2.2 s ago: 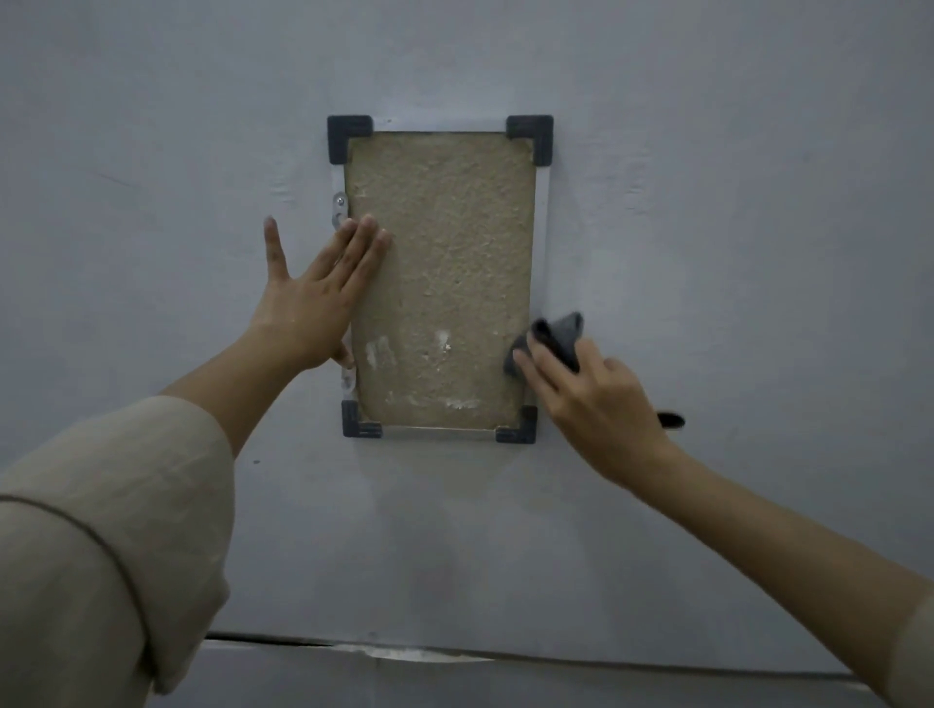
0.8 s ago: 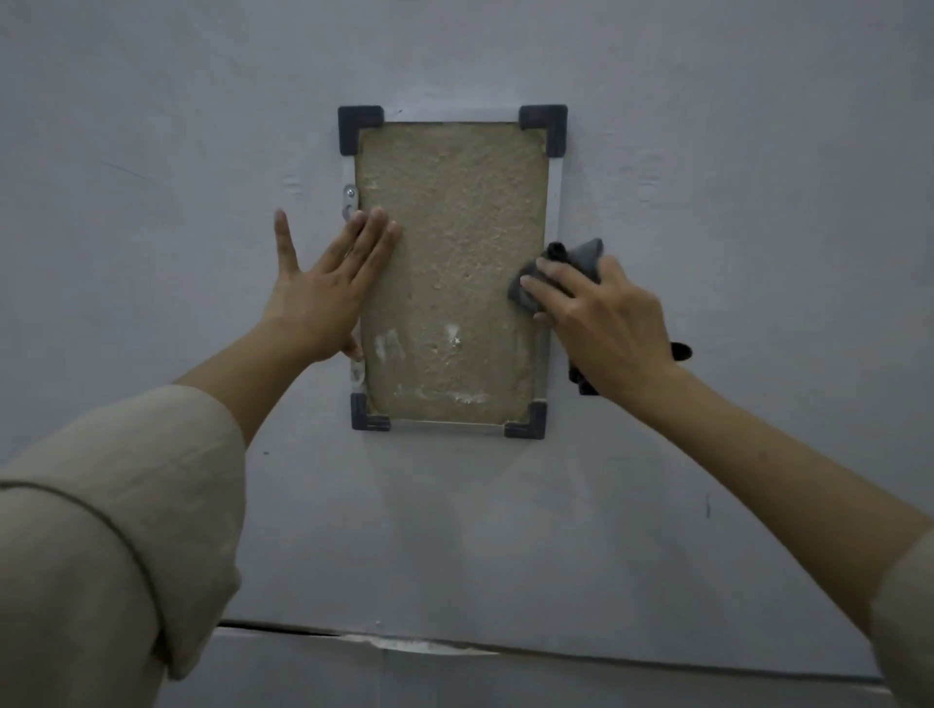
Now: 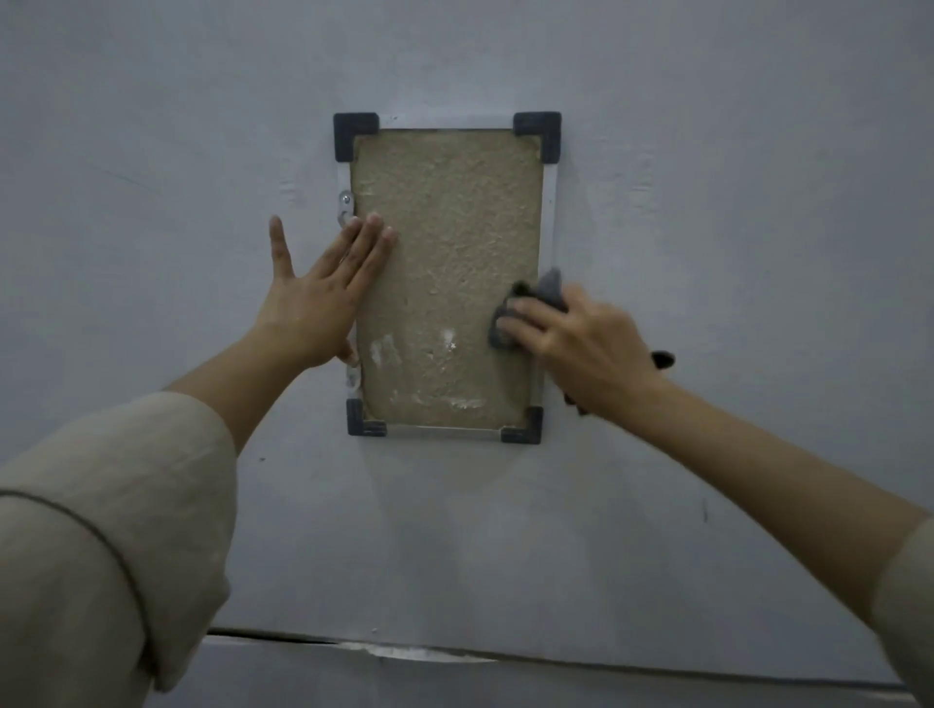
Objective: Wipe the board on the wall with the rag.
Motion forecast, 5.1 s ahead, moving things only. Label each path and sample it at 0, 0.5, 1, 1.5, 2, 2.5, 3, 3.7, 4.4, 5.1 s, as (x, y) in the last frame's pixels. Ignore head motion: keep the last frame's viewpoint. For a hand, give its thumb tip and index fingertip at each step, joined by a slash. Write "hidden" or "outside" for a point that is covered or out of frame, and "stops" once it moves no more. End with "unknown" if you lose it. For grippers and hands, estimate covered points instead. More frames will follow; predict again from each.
dark gray rag: (531, 302) (553, 285) (565, 250) (534, 291) (520, 290) (488, 355) (482, 375) (387, 372) (409, 317) (475, 392)
left hand: (364, 357)/(377, 225) (365, 360)/(379, 224) (364, 357)/(378, 224) (363, 357)/(376, 224) (366, 358)/(379, 225) (367, 355)/(379, 221) (432, 283)/(431, 254) (399, 383)/(385, 309) (381, 327)/(403, 274) (432, 396)/(478, 343)
right hand: (542, 327)/(519, 326) (564, 315)/(545, 325) (571, 269)/(550, 265) (547, 315)/(525, 313) (526, 310)/(508, 313) (487, 391)/(463, 370) (467, 307)/(464, 273) (384, 409)/(384, 278) (519, 398)/(508, 246) (521, 392)/(507, 245)

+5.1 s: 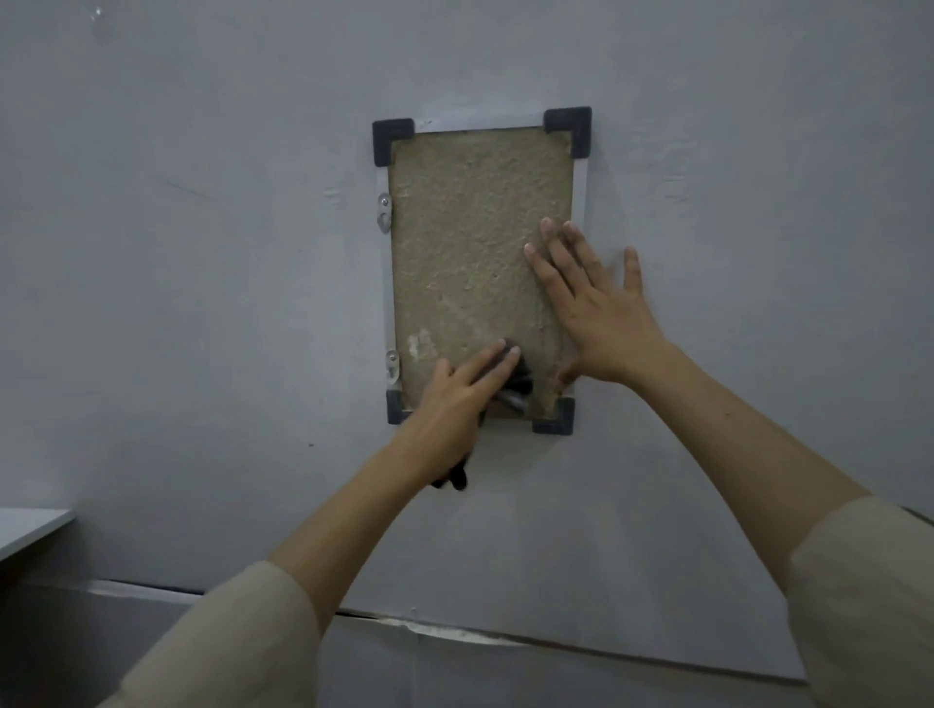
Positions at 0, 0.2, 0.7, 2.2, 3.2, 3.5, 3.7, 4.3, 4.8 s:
dark gray rag: (506, 385) (455, 329) (450, 321) (491, 397) (482, 356) (499, 352) (466, 346) (439, 365) (446, 391)
left hand: (465, 388)/(509, 338) (419, 342)/(435, 288) (415, 345)/(430, 287) (442, 399)/(495, 347) (439, 357)/(473, 301) (455, 371)/(483, 306) (420, 352)/(452, 300) (394, 391)/(419, 323) (400, 405)/(433, 344)

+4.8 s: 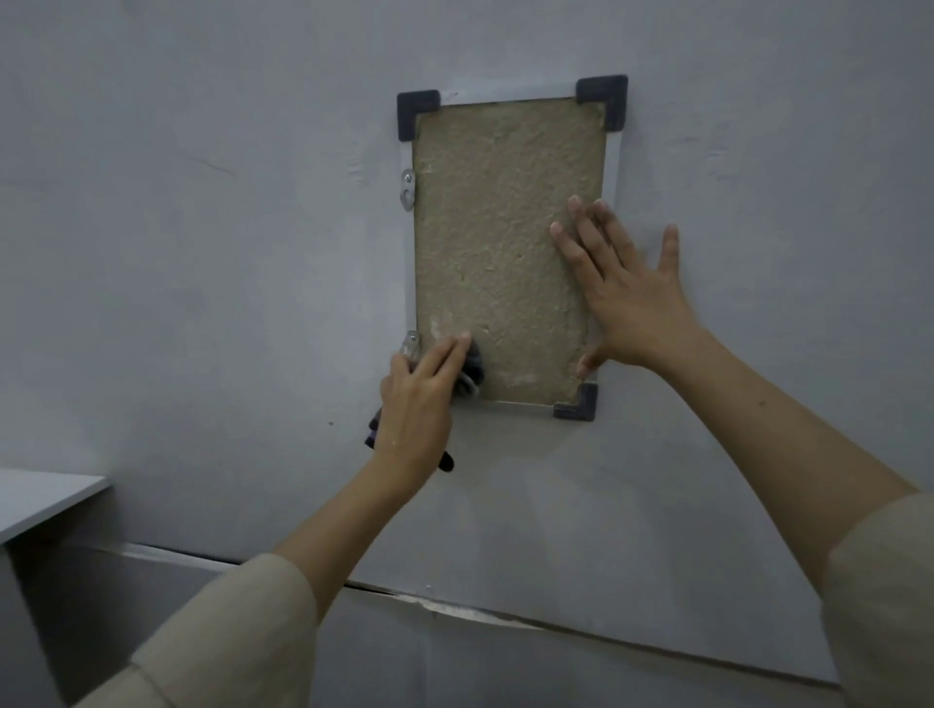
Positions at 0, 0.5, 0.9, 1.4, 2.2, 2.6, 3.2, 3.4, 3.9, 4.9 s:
dark gray rag: (466, 372) (429, 350) (417, 337) (419, 368) (425, 383) (422, 386) (426, 391) (416, 361) (455, 417) (416, 350)
left hand: (418, 386)/(454, 324) (384, 366)/(411, 307) (375, 340)/(421, 300) (391, 352)/(447, 325) (393, 371)/(452, 348) (386, 382)/(443, 352) (390, 390)/(441, 362) (375, 370)/(418, 326) (421, 413)/(469, 373) (383, 360)/(404, 313)

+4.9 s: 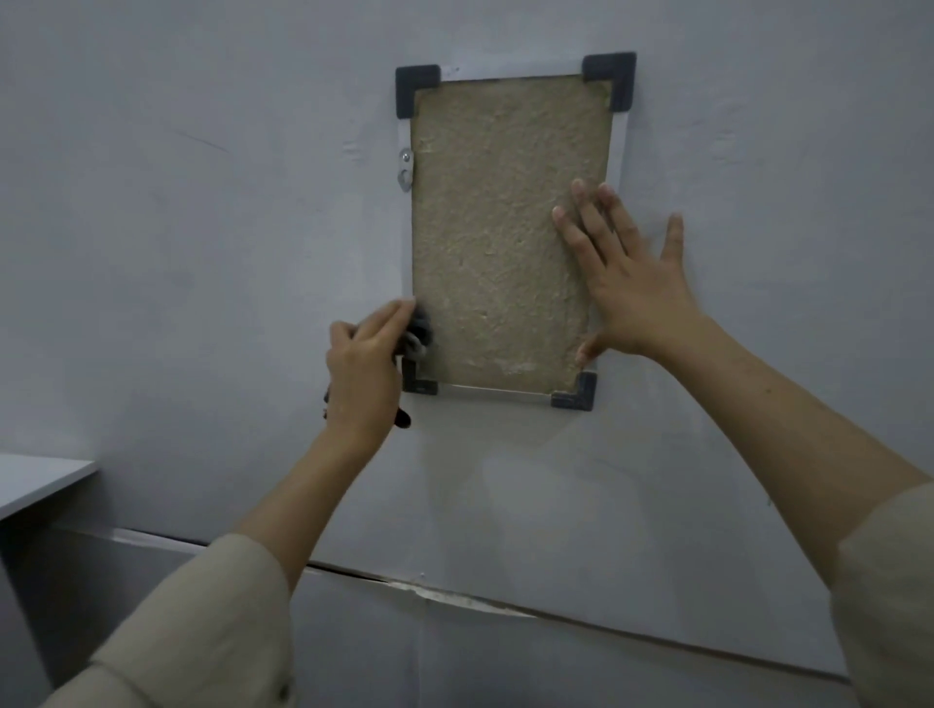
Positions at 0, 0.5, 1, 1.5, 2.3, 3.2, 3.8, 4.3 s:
dark gray rag: (413, 336) (435, 342) (464, 378) (487, 401) (492, 404) (511, 388) (526, 411) (498, 398)
left hand: (379, 345)/(401, 298) (396, 358)/(424, 303) (425, 379)/(470, 342) (467, 402)/(505, 375) (481, 411)/(519, 384) (491, 374)/(532, 345) (502, 408)/(542, 379) (465, 385)/(510, 363)

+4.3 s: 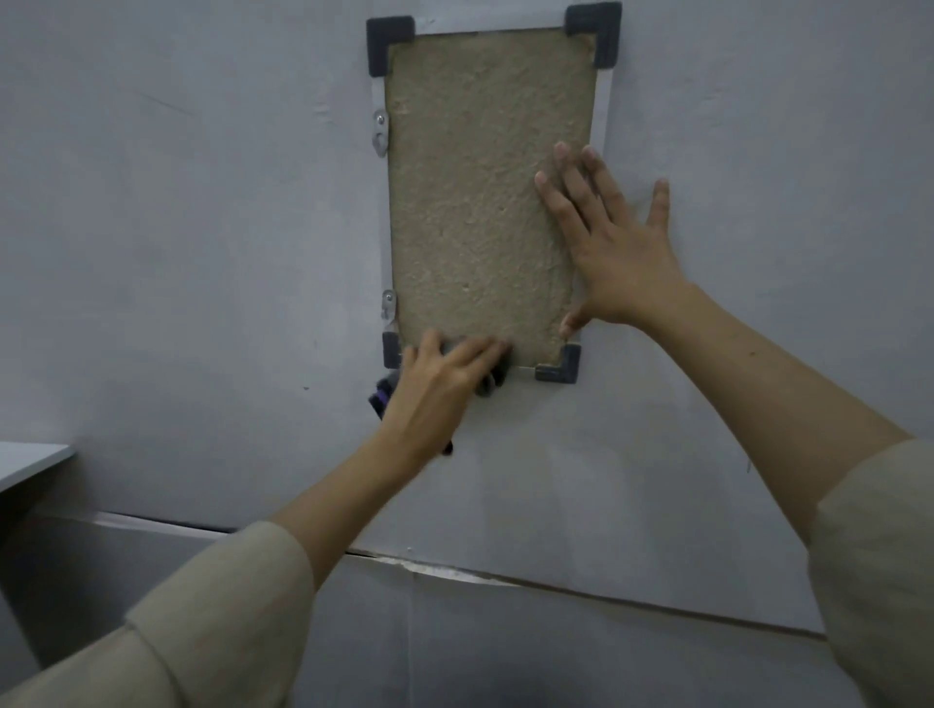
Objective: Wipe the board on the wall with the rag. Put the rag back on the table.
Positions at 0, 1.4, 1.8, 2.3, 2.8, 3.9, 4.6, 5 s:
dark gray rag: (480, 372) (400, 184) (455, 377) (490, 351) (478, 239) (407, 286) (469, 401) (390, 393)
left hand: (446, 360)/(492, 336) (370, 166)/(396, 128) (412, 378)/(466, 345) (453, 343)/(498, 315) (447, 228)/(484, 195) (368, 302)/(392, 248) (438, 394)/(475, 355) (376, 361)/(373, 309)
right hand: (559, 336)/(547, 171) (557, 340)/(546, 171) (555, 338)/(548, 167) (556, 337)/(549, 169) (559, 336)/(547, 171) (556, 341)/(547, 173) (558, 341)/(549, 169) (517, 328)/(508, 250)

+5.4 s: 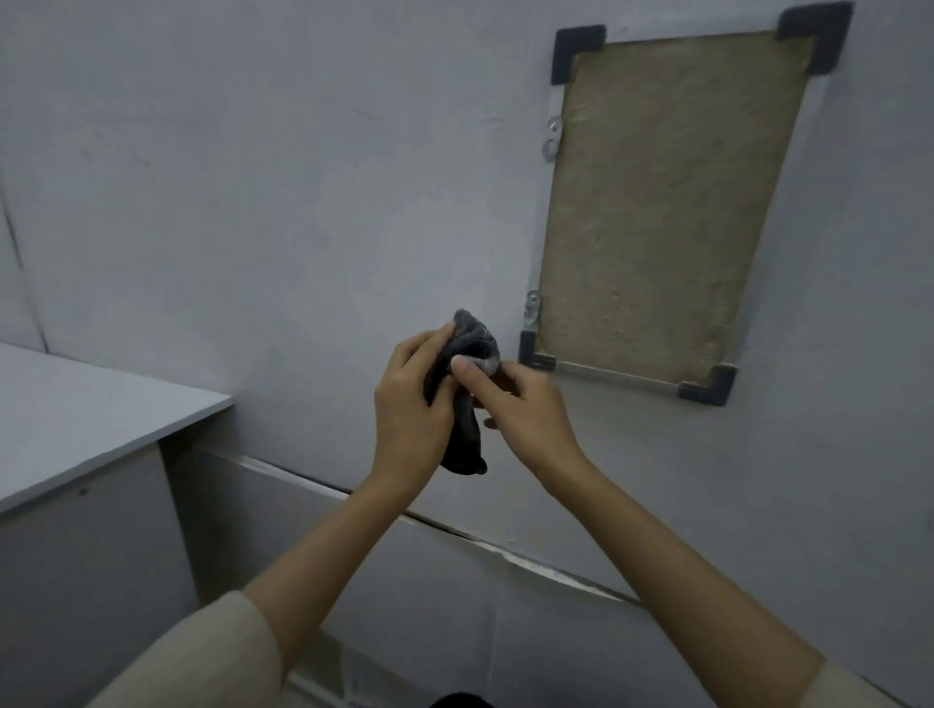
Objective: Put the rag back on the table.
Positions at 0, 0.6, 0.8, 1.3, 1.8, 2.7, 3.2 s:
dark gray rag: (461, 387) (312, 460) (260, 480) (219, 511) (162, 433) (123, 421) (122, 410)
left hand: (453, 363)/(453, 316) (298, 425)/(299, 403) (249, 440)/(249, 432) (153, 460)/(205, 489) (116, 414)/(106, 409) (44, 435)/(55, 462) (52, 431)/(58, 449)
right hand: (454, 359)/(455, 379) (311, 422)/(317, 429) (270, 435)/(277, 434) (193, 459)/(204, 470) (209, 395)/(215, 402) (127, 418)/(131, 407) (126, 405)/(133, 392)

